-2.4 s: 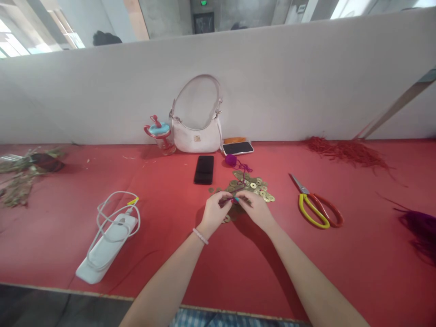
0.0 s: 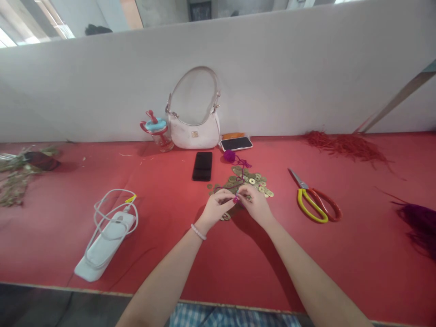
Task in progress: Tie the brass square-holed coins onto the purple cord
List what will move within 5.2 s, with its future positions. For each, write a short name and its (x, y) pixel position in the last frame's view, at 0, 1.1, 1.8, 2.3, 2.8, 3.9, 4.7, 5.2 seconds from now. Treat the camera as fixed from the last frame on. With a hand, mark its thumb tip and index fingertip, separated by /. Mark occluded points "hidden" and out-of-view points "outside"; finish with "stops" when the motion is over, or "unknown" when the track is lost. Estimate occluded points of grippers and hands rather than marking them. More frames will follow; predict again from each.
left hand: (236, 201)/(239, 199) (225, 193)/(228, 191) (226, 195)/(231, 192) (229, 196)/(234, 194) stops

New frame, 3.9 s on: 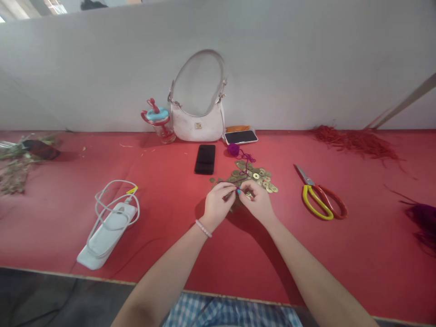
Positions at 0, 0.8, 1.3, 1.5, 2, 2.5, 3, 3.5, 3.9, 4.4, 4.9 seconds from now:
left hand: (234, 192)/(240, 190) (233, 191)/(239, 189) (233, 191)/(238, 189) (233, 191)/(238, 189) (231, 191)/(236, 189) (233, 192)/(238, 190) (234, 192)/(238, 190) (235, 193)/(240, 192) (240, 198)/(245, 198) (242, 200)/(246, 198) (240, 196)/(243, 195)
right hand: (241, 192)/(241, 192) (240, 190)/(237, 188) (241, 187)/(241, 190) (243, 187)/(241, 189) (245, 188)/(234, 186) (242, 189)/(236, 189) (242, 191)/(242, 193) (244, 188)/(246, 187) (246, 186)/(249, 185) (243, 186)/(247, 183) (242, 186)/(243, 185)

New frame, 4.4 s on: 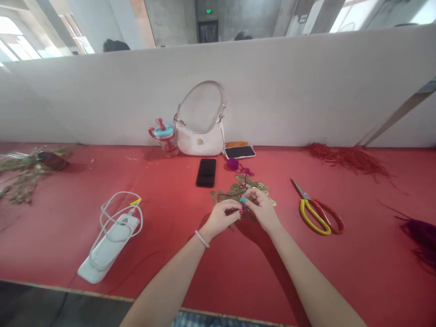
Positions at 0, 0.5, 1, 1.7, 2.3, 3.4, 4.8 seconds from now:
left hand: (241, 213)/(245, 211) (239, 208)/(243, 208) (233, 203)/(236, 201) (231, 201)/(233, 197) (228, 199)/(229, 194) (234, 203)/(237, 202) (240, 213)/(248, 214)
right hand: (243, 199)/(245, 196) (241, 199)/(242, 198) (241, 202)/(240, 199) (243, 203)/(244, 201) (240, 208)/(241, 206) (241, 204)/(235, 199) (244, 198)/(241, 197)

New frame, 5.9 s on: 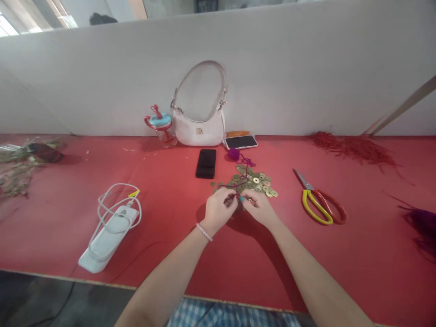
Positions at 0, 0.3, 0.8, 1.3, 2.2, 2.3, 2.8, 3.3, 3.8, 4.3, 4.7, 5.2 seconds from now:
right hand: (243, 199)/(243, 205) (244, 200)/(245, 206) (245, 202)/(247, 207) (242, 200)/(240, 202) (244, 192)/(237, 193) (244, 191)/(238, 193) (242, 192)/(242, 192) (241, 192)/(242, 192) (239, 193)/(245, 193) (240, 197)/(237, 196) (245, 191)/(238, 191) (242, 192)/(236, 193)

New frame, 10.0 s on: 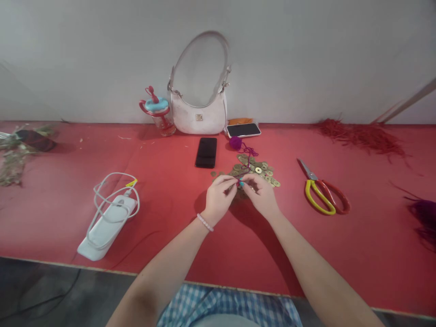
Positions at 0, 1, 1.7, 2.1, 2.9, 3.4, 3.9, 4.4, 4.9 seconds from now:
left hand: (235, 184)/(240, 182) (236, 185)/(241, 184) (245, 192)/(249, 191) (243, 188)/(245, 187) (237, 183)/(241, 183) (236, 183)/(239, 180) (234, 182)/(237, 179) (228, 178)/(232, 174) (230, 180)/(234, 176)
right hand: (242, 183)/(240, 181) (243, 185)/(246, 185) (247, 181)/(249, 177) (245, 180)/(245, 177) (247, 178)/(244, 175) (243, 186)/(240, 179) stops

